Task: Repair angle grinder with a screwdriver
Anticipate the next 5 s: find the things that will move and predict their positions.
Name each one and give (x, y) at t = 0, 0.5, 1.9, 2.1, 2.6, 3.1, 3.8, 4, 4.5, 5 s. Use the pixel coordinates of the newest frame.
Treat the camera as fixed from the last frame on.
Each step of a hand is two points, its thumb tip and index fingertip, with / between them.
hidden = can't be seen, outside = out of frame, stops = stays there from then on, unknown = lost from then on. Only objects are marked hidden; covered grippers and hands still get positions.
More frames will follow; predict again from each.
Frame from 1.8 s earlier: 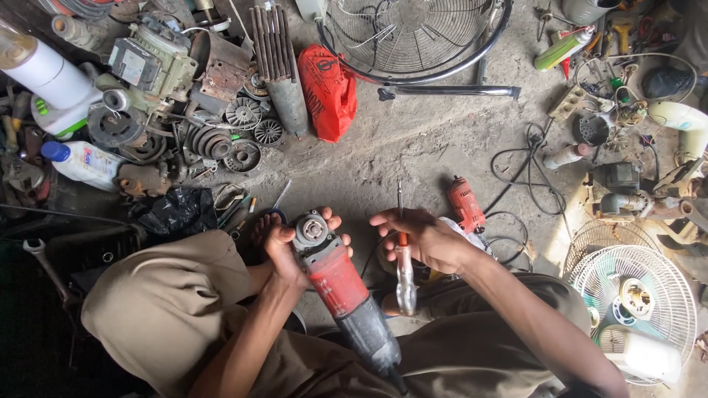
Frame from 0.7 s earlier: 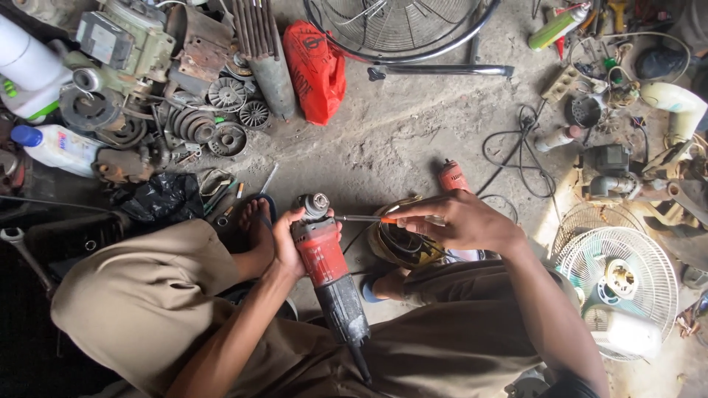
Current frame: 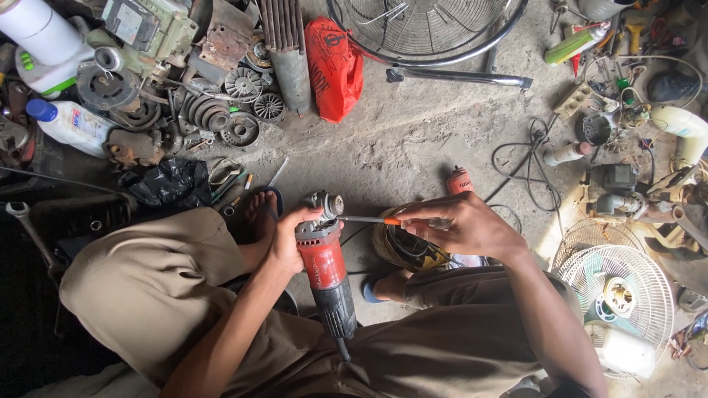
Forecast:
red and black angle grinder: (326, 274) (324, 279) (338, 297) (337, 296) stops
small round metal nut: (335, 205) (337, 207) (343, 229) (341, 228) (339, 227) stops
left hand: (324, 212)/(328, 211) (325, 211)/(334, 214) (332, 233)/(346, 232) (329, 233)/(343, 231) stops
right hand: (410, 232)/(396, 223) (416, 233)/(402, 228) (419, 215)/(414, 190) (418, 209)/(422, 200) (428, 236)/(428, 197) (431, 230)/(423, 188) (421, 205)/(435, 197) (409, 209)/(424, 197) (418, 232)/(411, 192) (425, 221)/(426, 197)

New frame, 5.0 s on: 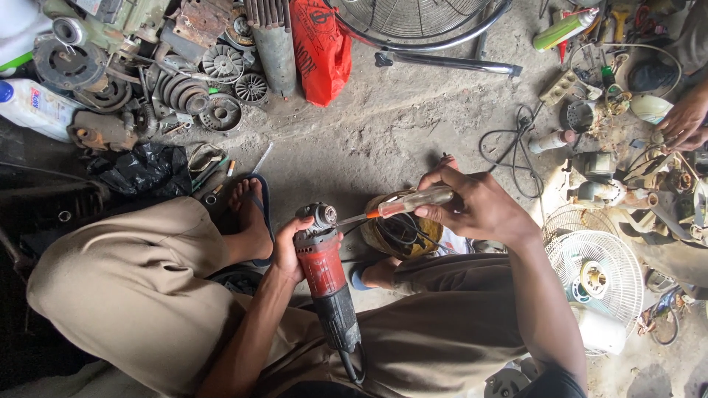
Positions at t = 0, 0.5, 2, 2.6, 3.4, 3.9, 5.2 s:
screwdriver with clear and orange handle: (387, 209) (387, 212) (388, 221) (388, 218) (387, 218) (386, 215) (386, 224)
right hand: (420, 212)/(422, 188) (419, 212)/(420, 190) (423, 204)/(436, 213) (430, 187)/(458, 225) (415, 206)/(432, 214) (417, 210)/(422, 203) (405, 225)/(413, 217)

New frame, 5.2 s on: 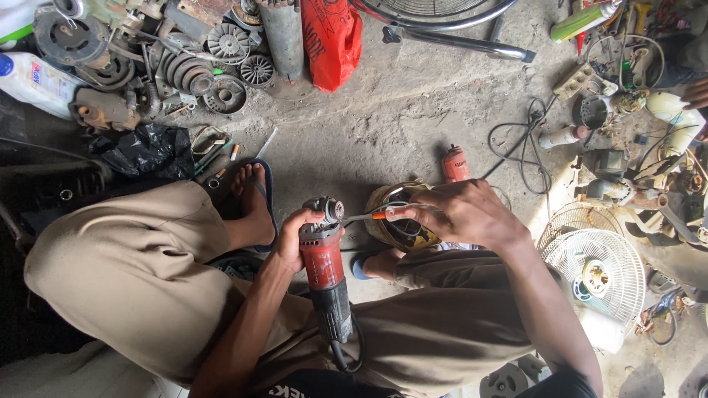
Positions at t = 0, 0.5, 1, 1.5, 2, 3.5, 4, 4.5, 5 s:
red and black angle grinder: (325, 274) (325, 273) (328, 278) (323, 274) (328, 278) (338, 280) (336, 282) stops
screwdriver with clear and orange handle: (392, 214) (390, 216) (393, 227) (401, 228) (356, 200) (383, 194) (368, 206) (373, 214) (375, 222)
left hand: (323, 215)/(335, 213) (325, 217)/(337, 215) (335, 226)/(345, 222) (321, 225)/(333, 216) (327, 221)/(332, 199) (325, 228)/(340, 202) (318, 232)/(332, 199) (330, 243)/(348, 214) (317, 235)/(337, 208)
right hand: (411, 217)/(420, 209) (396, 217)/(383, 204) (399, 217)/(396, 225) (410, 227)/(402, 236) (340, 221)/(354, 226) (357, 230)/(362, 214) (354, 222)/(368, 229) (360, 234)/(362, 226) (357, 246)/(360, 229)

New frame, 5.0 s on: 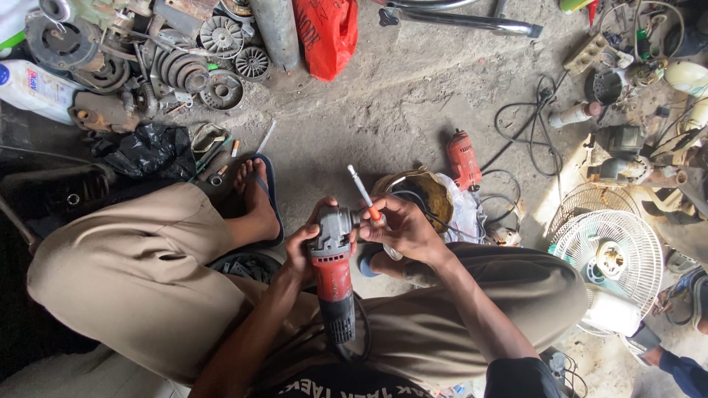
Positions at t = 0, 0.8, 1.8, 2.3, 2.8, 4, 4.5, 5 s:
screwdriver with clear and orange handle: (375, 216) (379, 212) (387, 217) (381, 212) (381, 215) (379, 225) (378, 225) (375, 230)
left hand: (317, 231)/(337, 202) (329, 246)/(355, 211) (318, 247)/(338, 219) (312, 256)/(336, 220) (305, 256)/(329, 220) (303, 256)/(325, 221) stops
right hand: (357, 240)/(360, 223) (350, 226)/(349, 230) (361, 245)/(357, 222) (359, 226)/(355, 216) (356, 243)/(353, 220) (354, 248)/(352, 226) (349, 248)/(347, 221) (354, 253)/(356, 243)

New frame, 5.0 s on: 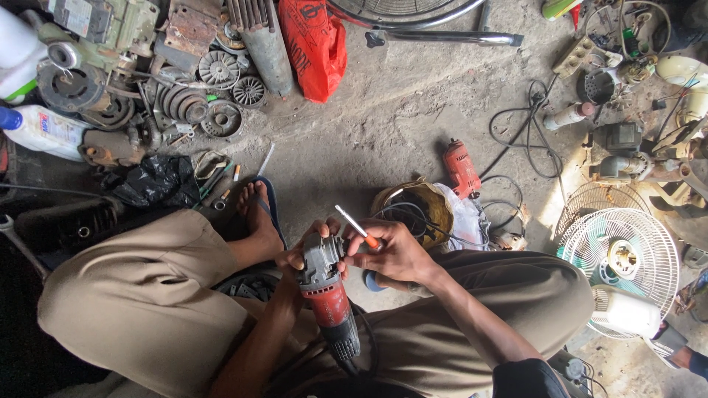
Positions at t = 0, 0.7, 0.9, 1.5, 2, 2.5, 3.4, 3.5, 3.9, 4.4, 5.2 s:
red and black angle grinder: (330, 305) (328, 305) (328, 303) (328, 305) (325, 301) (324, 300) (339, 289) (335, 287) (327, 270) (323, 260) (321, 261)
screwdriver with clear and orange handle: (372, 242) (370, 230) (365, 231) (366, 237) (368, 234) (376, 225) (367, 205) (355, 193) (337, 167) stops
small round metal nut: hidden (347, 245) (346, 244) (342, 241) (340, 240) hidden hidden hidden hidden hidden (325, 162)
left hand: (301, 271)/(322, 237) (300, 270)/(321, 237) (302, 268)/(323, 236) (298, 271)/(320, 237) (299, 269)/(320, 237) (295, 266)/(317, 234) (358, 246)/(347, 220) (354, 248)/(341, 222) (339, 229)/(325, 214) (325, 223)/(321, 209) (321, 221)/(315, 213)
right hand: (352, 266)/(354, 257) (356, 248)/(358, 249) (341, 247)/(350, 251) (350, 272)/(361, 252) (342, 259)/(342, 243) (355, 252)/(353, 230) (346, 200)/(345, 193) (335, 179)/(336, 177) (321, 169)/(330, 167) (316, 160)/(321, 161) (325, 171)/(331, 167)

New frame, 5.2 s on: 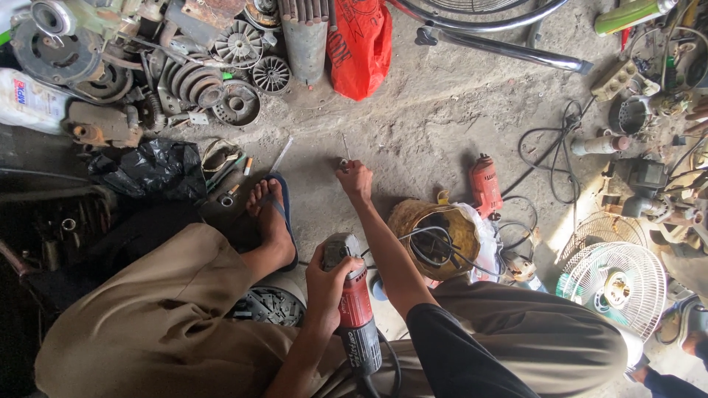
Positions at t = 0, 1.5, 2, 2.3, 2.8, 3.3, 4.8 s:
red and black angle grinder: (355, 307) (355, 308) (349, 255) (377, 263) (427, 271) (274, 239) (272, 222)
screwdriver with clear and orange handle: (350, 166) (369, 179) (441, 268) (453, 289) (509, 346) (446, 307) (435, 324)
left hand: (359, 262)/(349, 248) (362, 257)/(343, 241) (318, 219)/(310, 208) (345, 202)/(322, 202) (450, 243)/(453, 218) (247, 207)/(248, 214) (290, 195)/(280, 207)
right hand: (341, 173)/(347, 168) (357, 176)/(358, 174) (441, 255)/(420, 268) (432, 315)/(434, 290) (465, 389)/(468, 343) (445, 340)/(434, 303) (440, 338)/(428, 319)

